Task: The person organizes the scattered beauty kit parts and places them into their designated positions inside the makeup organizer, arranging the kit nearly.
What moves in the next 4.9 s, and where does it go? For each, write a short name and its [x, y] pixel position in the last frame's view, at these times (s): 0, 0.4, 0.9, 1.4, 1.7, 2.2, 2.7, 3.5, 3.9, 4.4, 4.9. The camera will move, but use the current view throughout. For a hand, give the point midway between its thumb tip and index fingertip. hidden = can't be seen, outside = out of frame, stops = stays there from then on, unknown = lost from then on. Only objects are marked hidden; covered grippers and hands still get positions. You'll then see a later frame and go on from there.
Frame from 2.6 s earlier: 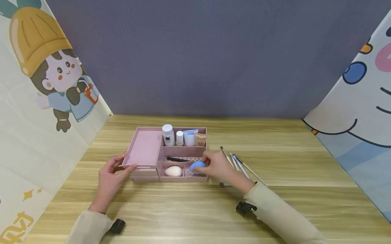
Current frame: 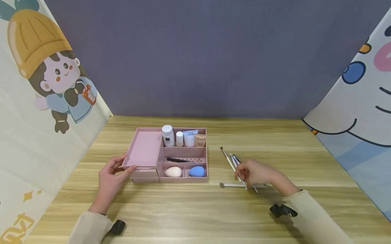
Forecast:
white makeup brush with gray-brown bristles: [244, 186] [245, 185] [245, 186] [243, 183] [237, 176] [224, 169] [212, 166] [188, 161] [176, 158] [164, 151] [153, 141]
right hand: [246, 183] [248, 188] [248, 187] [247, 183] [239, 176] [227, 170] [214, 167] [190, 161] [177, 158] [165, 151] [153, 140]

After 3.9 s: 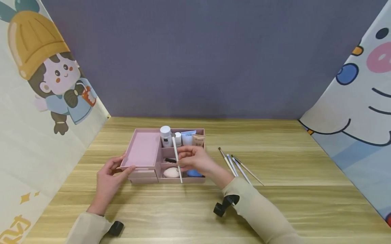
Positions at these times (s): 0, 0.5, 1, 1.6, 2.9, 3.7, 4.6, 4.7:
white makeup brush with gray-brown bristles: [177, 158] [165, 151] [154, 141] [141, 139] [137, 148] stops
right hand: [178, 158] [166, 151] [154, 141] [139, 140] [135, 148] [141, 143] [181, 147] [185, 148]

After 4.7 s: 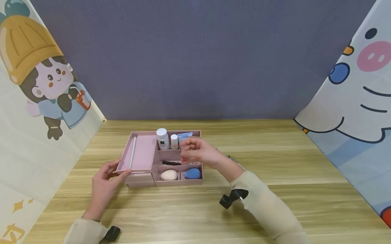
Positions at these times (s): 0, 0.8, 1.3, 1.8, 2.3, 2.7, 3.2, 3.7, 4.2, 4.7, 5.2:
cream makeup brush with small dark tip: [227, 167] [227, 167] [227, 167] [226, 165] [225, 165] [224, 166] [225, 167] [226, 162] [224, 152] [219, 143] [211, 138]
right hand: [183, 151] [213, 153] [222, 156] [225, 158] [224, 164] [223, 163] [223, 163] [224, 158] [222, 148] [218, 138] [209, 131]

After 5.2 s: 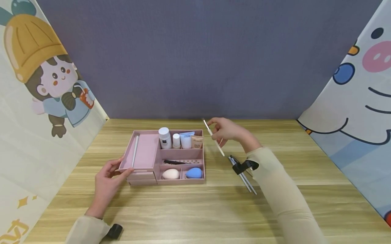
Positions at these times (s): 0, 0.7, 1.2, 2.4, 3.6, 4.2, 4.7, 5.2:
cream makeup brush with small dark tip: [213, 138] [198, 131] [182, 134] [149, 139] [139, 150] stops
right hand: [211, 131] [196, 126] [179, 127] [149, 132] [143, 141] [142, 141] [151, 139] [164, 144]

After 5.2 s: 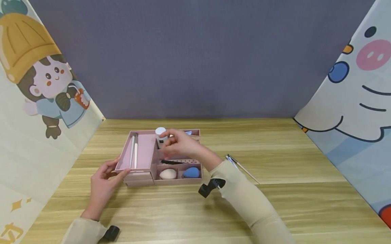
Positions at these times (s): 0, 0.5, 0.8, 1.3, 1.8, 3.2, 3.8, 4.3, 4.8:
right hand: [162, 144] [180, 149] [191, 152] [212, 159] [228, 161] [233, 168] [233, 169] [232, 167] [227, 164]

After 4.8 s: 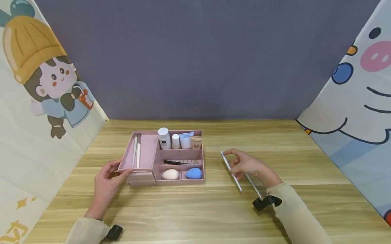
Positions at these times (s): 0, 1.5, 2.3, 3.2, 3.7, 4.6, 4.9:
pale lavender makeup brush: [231, 171] [209, 155] [188, 151] [168, 151] [154, 147] [142, 145] [142, 146]
right hand: [229, 165] [211, 147] [191, 143] [169, 142] [156, 138] [142, 137] [143, 139]

